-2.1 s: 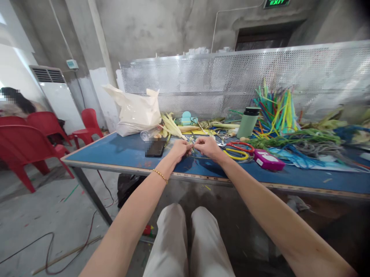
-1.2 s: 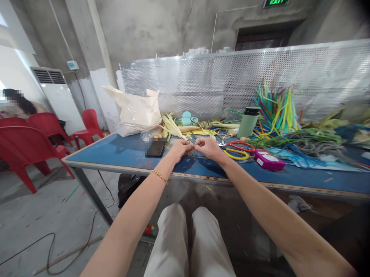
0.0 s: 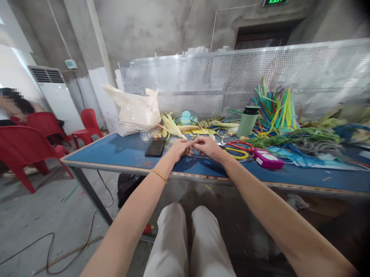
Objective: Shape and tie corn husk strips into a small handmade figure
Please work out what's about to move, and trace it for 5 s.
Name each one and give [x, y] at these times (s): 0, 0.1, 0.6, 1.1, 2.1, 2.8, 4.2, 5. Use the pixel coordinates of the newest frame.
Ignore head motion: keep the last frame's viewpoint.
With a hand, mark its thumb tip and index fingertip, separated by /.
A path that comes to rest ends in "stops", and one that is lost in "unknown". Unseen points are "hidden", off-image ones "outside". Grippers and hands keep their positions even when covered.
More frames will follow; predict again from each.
small corn husk figure: [190, 148] [190, 148] [190, 145] [187, 146] [184, 144] [187, 146] [182, 140] [181, 139]
scissors with red and yellow handles: [234, 149] [234, 149] [234, 149] [234, 149] [234, 149] [226, 147] [217, 150] [215, 152]
left hand: [198, 143]/[193, 145] [197, 142]/[191, 145] [195, 139]/[189, 143] [192, 137]/[189, 139] [188, 136]/[184, 140] [192, 141]/[186, 142] [185, 132]/[177, 135] [184, 132]/[175, 137]
right hand: [192, 146]/[195, 147] [192, 146]/[195, 147] [190, 144]/[194, 142] [189, 143]/[194, 147] [195, 147]/[195, 151] [229, 148]/[228, 146] [208, 150]/[209, 150] [208, 157]/[210, 149]

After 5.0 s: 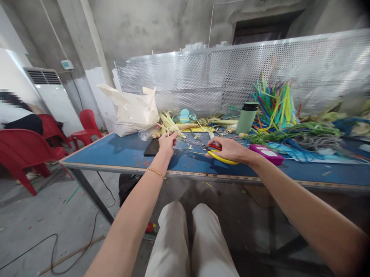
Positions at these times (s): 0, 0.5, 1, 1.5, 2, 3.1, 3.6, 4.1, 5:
small corn husk figure: [179, 138] [180, 138] [182, 138] [181, 139] [187, 143] [186, 143] [187, 143] [186, 142] hidden
scissors with red and yellow handles: [213, 150] [213, 153] [216, 151] [220, 149] [219, 150] [217, 152] [215, 151] [212, 150] [207, 152]
left hand: [182, 130]/[173, 135] [183, 131]/[175, 136] [186, 131]/[176, 137] [184, 132]/[180, 134] [187, 137]/[183, 140] [187, 139]/[186, 136] [188, 139]/[186, 135] [187, 138]/[182, 135] unknown
right hand: [206, 155]/[209, 147] [208, 158]/[210, 151] [210, 155]/[213, 148] [214, 152]/[216, 145] [212, 154]/[214, 146] [205, 156]/[209, 153] [202, 154]/[207, 153] [198, 152]/[204, 151] [197, 152]/[202, 150]

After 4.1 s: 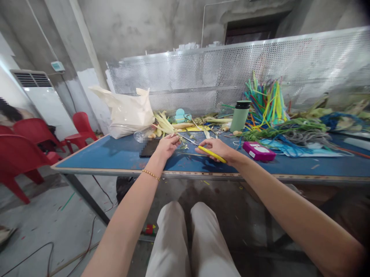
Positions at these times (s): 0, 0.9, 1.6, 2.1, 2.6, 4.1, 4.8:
scissors with red and yellow handles: [203, 149] [199, 151] [215, 144] [223, 147] [223, 147] [223, 147] [219, 147]
right hand: [192, 151]/[198, 150] [192, 151]/[197, 150] [211, 144]/[217, 139] [192, 136]/[194, 139] [180, 139]/[187, 141] [183, 141]/[187, 142] [221, 149]/[220, 147]

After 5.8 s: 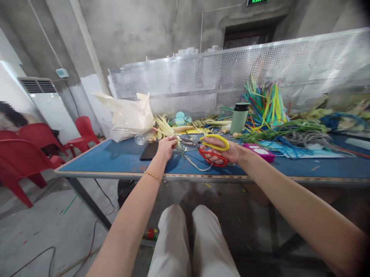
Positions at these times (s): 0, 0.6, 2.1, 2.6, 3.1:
small corn husk figure: [180, 145] [180, 146] [174, 141] [180, 145] [186, 145]
scissors with red and yellow handles: [209, 148] [204, 149] [222, 150] stops
left hand: [180, 141]/[176, 138] [182, 142]/[177, 139] [178, 137]/[172, 136] [183, 143]/[179, 140] [188, 144]/[185, 140]
right hand: [203, 139]/[204, 150] [196, 142]/[199, 148] [181, 156]/[178, 157] [189, 148]/[185, 150] [185, 142]/[188, 146]

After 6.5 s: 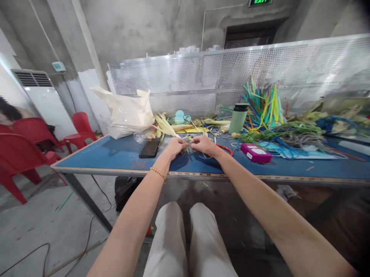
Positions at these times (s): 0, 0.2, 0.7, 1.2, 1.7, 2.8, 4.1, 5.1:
left hand: [192, 145]/[185, 148] [191, 146]/[185, 148] [190, 146]/[185, 148] [189, 146]/[185, 148] [188, 148]/[184, 149] [191, 145]/[188, 147] [186, 145]/[184, 146] [182, 141]/[185, 143]

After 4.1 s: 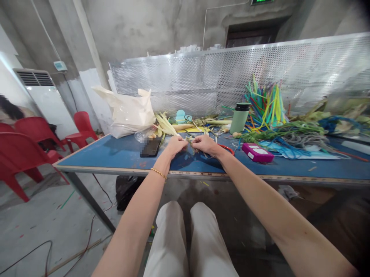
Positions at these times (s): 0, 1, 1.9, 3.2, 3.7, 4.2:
left hand: [187, 145]/[185, 146] [183, 140]/[186, 142] [188, 144]/[187, 146] [188, 144]/[188, 145] [188, 144]/[188, 145] [192, 137]/[189, 140]
right hand: [194, 147]/[194, 149] [192, 143]/[195, 145] [189, 144]/[195, 146] [191, 145]/[195, 143] [192, 144]/[197, 141] [188, 142]/[190, 143]

